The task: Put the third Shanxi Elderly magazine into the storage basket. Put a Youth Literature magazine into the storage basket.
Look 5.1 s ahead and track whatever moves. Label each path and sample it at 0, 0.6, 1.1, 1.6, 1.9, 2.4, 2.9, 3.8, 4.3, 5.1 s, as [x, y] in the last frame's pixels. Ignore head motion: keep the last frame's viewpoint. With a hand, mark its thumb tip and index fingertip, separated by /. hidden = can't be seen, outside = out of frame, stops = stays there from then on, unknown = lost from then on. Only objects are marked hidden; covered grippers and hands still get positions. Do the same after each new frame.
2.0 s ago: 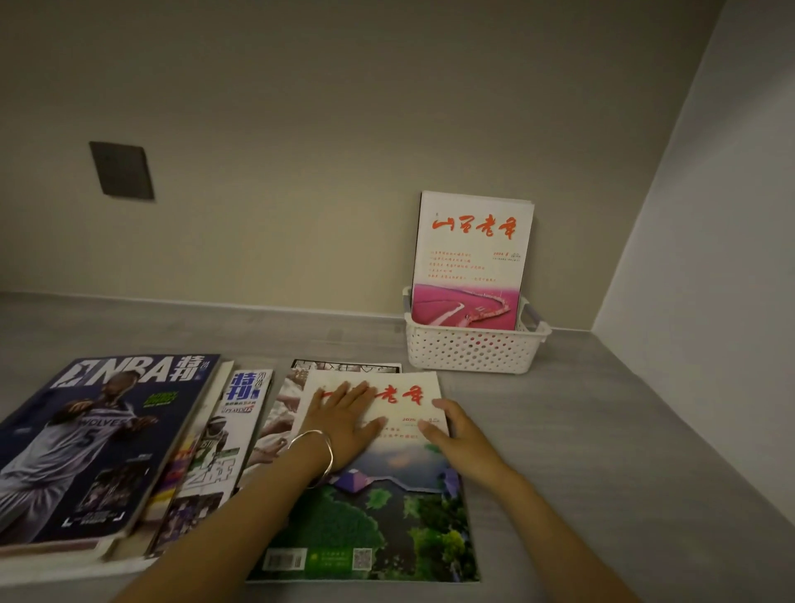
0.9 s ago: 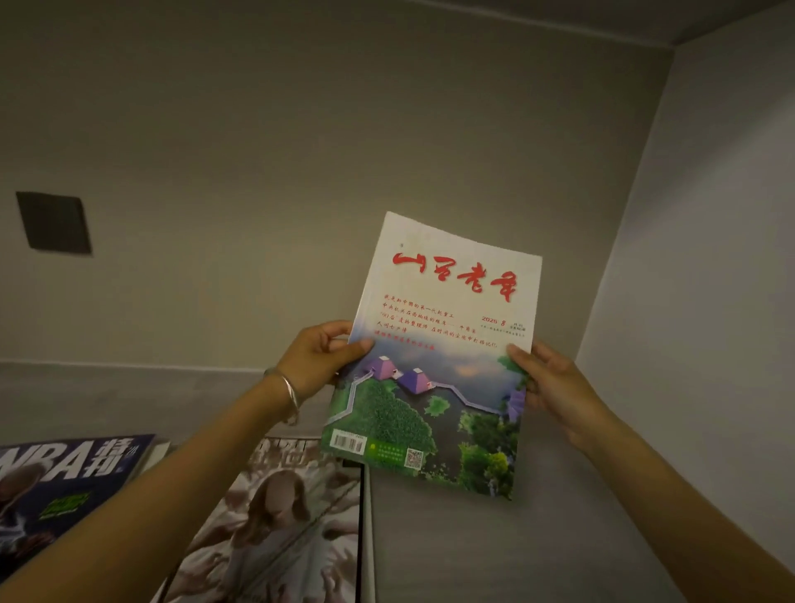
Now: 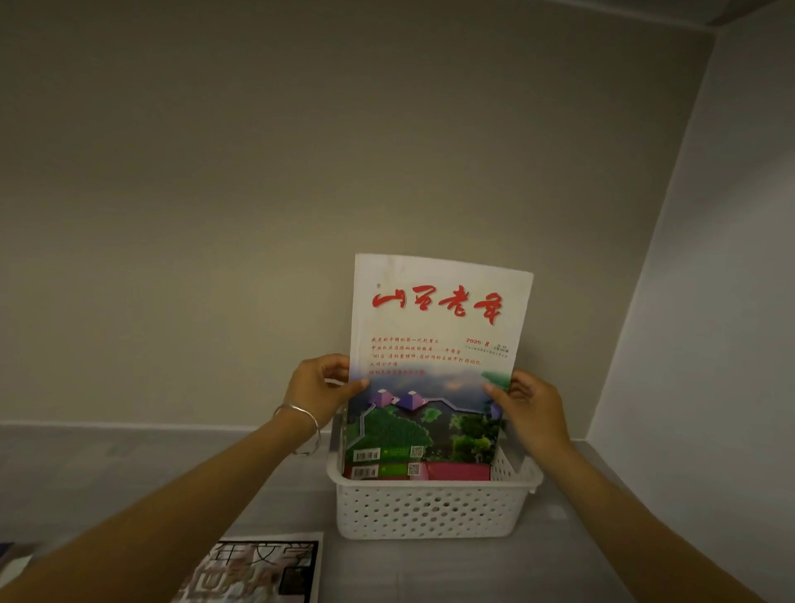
Shanxi Elderly magazine with green lake cover: [434, 363] [425, 382] [430, 294] stops
Youth Literature magazine with girl on cover: [251, 574] [251, 574] [251, 574] outside outside outside [406, 499] [431, 385] [420, 410] [420, 410]
left hand: [367, 379]/[362, 368] [348, 402]/[345, 393] [261, 550]/[262, 515] outside/[257, 553] outside/[294, 576] outside/[239, 556] [314, 492]/[322, 481] [386, 391]/[380, 381] [351, 398]/[346, 375] outside/[202, 599]
right hand: [489, 386]/[489, 382] [495, 410]/[498, 408] [395, 560]/[385, 549] outside outside outside [499, 494]/[497, 454] [482, 388]/[482, 377] [493, 415]/[491, 394] outside

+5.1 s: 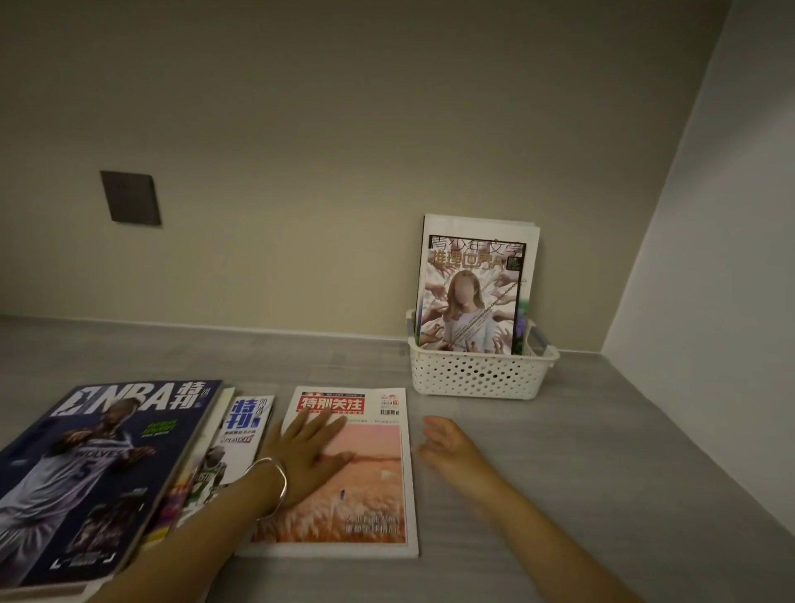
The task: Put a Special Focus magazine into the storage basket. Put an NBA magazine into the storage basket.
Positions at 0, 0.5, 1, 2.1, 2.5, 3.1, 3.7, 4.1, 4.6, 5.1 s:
Special Focus magazine with pink field cover: [342, 466] [340, 462] [370, 363] [473, 293] [472, 297] [462, 305] stops
dark purple NBA magazine: [97, 472] [97, 472] [97, 472] [97, 472] [97, 472] [97, 472] [117, 482] [149, 480] [330, 478] [343, 466]
Special Focus magazine with red and blue sunset cover: hidden hidden hidden hidden hidden hidden outside outside [254, 597] [243, 556]
Shanxi Elderly magazine with purple flag cover: [189, 472] [189, 472] [189, 472] [189, 472] [189, 472] [189, 472] [189, 472] [105, 585] [337, 596] [365, 563]
white NBA magazine with several players: [230, 448] [230, 448] [230, 448] [230, 448] [230, 448] [230, 448] [230, 448] [245, 492] [417, 539] [435, 572]
left hand: [347, 450]/[340, 409] [311, 420]/[305, 412] [335, 331]/[339, 325] [441, 273]/[437, 263] [439, 279]/[425, 273] [342, 343]/[327, 326] [113, 441]/[57, 417] [117, 440]/[65, 447] [281, 440]/[244, 417] [295, 393]/[290, 372]
right hand: [411, 446]/[421, 417] [411, 463]/[414, 444] [426, 384]/[424, 366] [507, 307]/[509, 304] [503, 314]/[509, 316] [387, 338]/[398, 321] [222, 413]/[239, 426] [194, 448]/[230, 429] [342, 453]/[357, 424] [372, 435]/[377, 421]

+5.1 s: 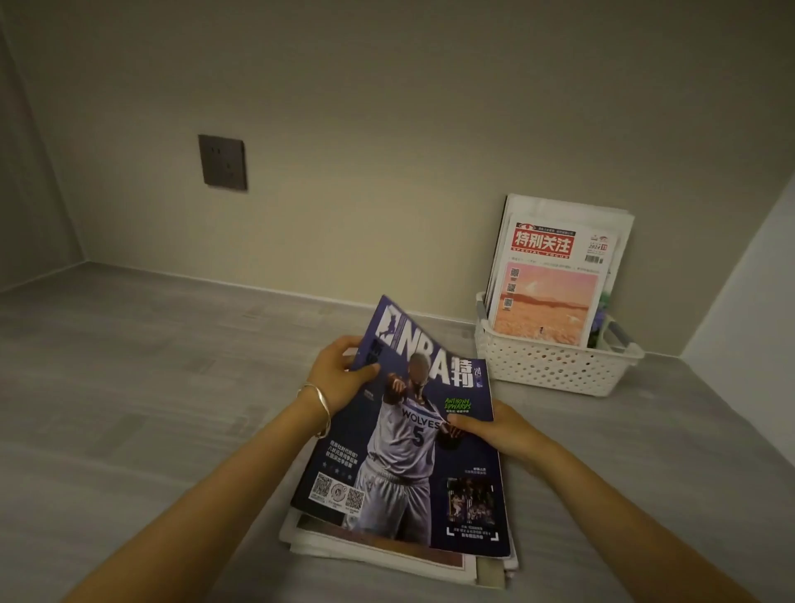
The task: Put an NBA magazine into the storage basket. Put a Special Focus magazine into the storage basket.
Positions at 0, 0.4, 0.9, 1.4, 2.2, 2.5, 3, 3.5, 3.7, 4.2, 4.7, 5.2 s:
dark purple NBA magazine: [407, 438] [443, 322] [580, 205] [579, 249] [560, 284] [561, 277] stops
Special Focus magazine with red and blue sunset cover: [385, 550] [385, 550] [385, 550] [385, 550] [385, 550] [385, 550] [385, 550] [425, 441] [436, 438] [515, 359] [618, 213] [587, 269]
left hand: [377, 362]/[371, 342] [411, 273]/[410, 241] [507, 189]/[502, 167] [525, 230]/[520, 213] [515, 266]/[510, 250] [490, 280]/[478, 257] [396, 398]/[374, 365] [363, 389]/[354, 356] [377, 389]/[389, 382] [425, 354]/[431, 346] [529, 229]/[531, 214] [520, 283]/[517, 274]
right hand: [447, 412]/[451, 399] [496, 364]/[492, 357] [626, 241]/[631, 220] [617, 275]/[620, 262] [595, 305]/[599, 303] [608, 317]/[617, 307] [488, 397]/[483, 389] [461, 427]/[468, 401] [459, 429]/[473, 398] [525, 372]/[525, 359] [633, 234]/[635, 226] [597, 293]/[599, 288]

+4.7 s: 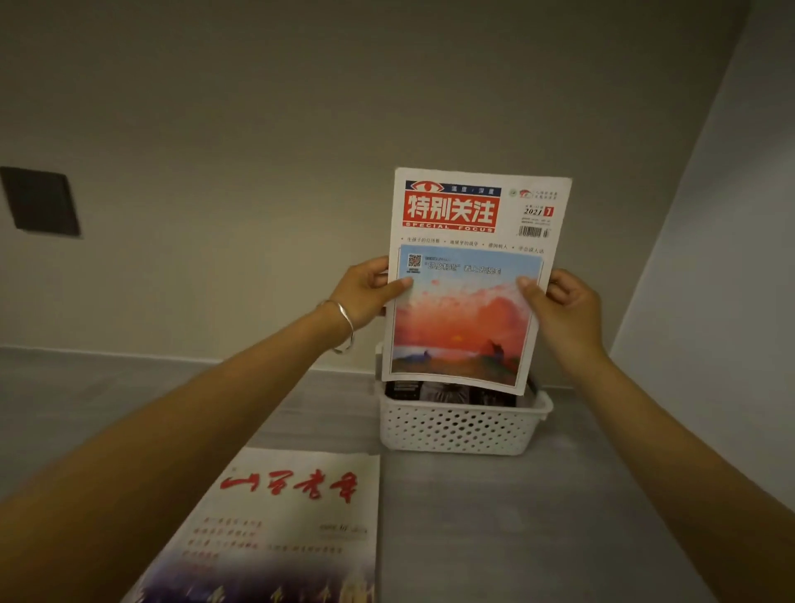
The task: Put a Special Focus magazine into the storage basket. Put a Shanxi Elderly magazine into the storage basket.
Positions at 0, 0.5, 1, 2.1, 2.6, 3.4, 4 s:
Special Focus magazine with red and blue sunset cover: [470, 281] [463, 336] [458, 340] [445, 350] [445, 350] hidden hidden
Shanxi Elderly magazine with purple flag cover: [276, 535] [276, 535] [276, 535] [283, 599] [339, 591] [460, 276] [472, 317]
left hand: [410, 278]/[413, 260] [418, 333]/[415, 322] [400, 341]/[392, 328] [255, 541]/[222, 477] [270, 532]/[257, 475] [379, 280]/[384, 272] [409, 314]/[407, 304]
right hand: [522, 280]/[523, 271] [501, 338]/[504, 331] [506, 348]/[519, 342] [365, 560]/[377, 516] [406, 534]/[406, 507] [514, 325]/[522, 311] [512, 350]/[515, 347]

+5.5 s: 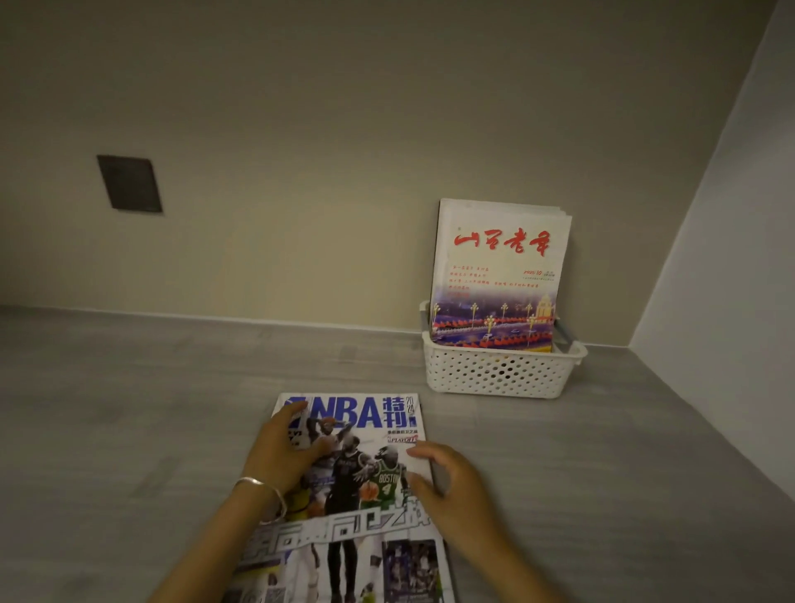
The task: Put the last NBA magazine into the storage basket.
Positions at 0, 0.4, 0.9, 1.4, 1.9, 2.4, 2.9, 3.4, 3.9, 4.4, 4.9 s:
white NBA magazine with several players: [345, 500] [345, 500] [364, 486] [402, 412] [524, 217] [500, 288] [496, 291] [494, 293] [540, 296] [596, 293] [615, 286]
white perforated storage basket: [499, 369] [499, 369] [499, 369] [499, 369] [499, 369] [499, 369] [499, 369] [504, 360] [550, 366] [609, 365] [619, 356]
left hand: [335, 441]/[308, 405] [320, 421]/[292, 389] [320, 427]/[316, 401] [358, 349]/[354, 338] [481, 195]/[471, 187] [468, 265]/[461, 255] [453, 273]/[427, 255] [455, 311]/[436, 294] [495, 315]/[482, 295] [554, 316]/[534, 290] [575, 312]/[549, 282]
right hand: [405, 473]/[402, 450] [397, 480]/[395, 455] [406, 477]/[412, 437] [475, 384]/[468, 366] [582, 219]/[579, 207] [551, 292]/[550, 283] [543, 301]/[560, 291] [532, 326]/[542, 307] [580, 332]/[587, 314] [607, 378]/[617, 332] [619, 365]/[624, 331]

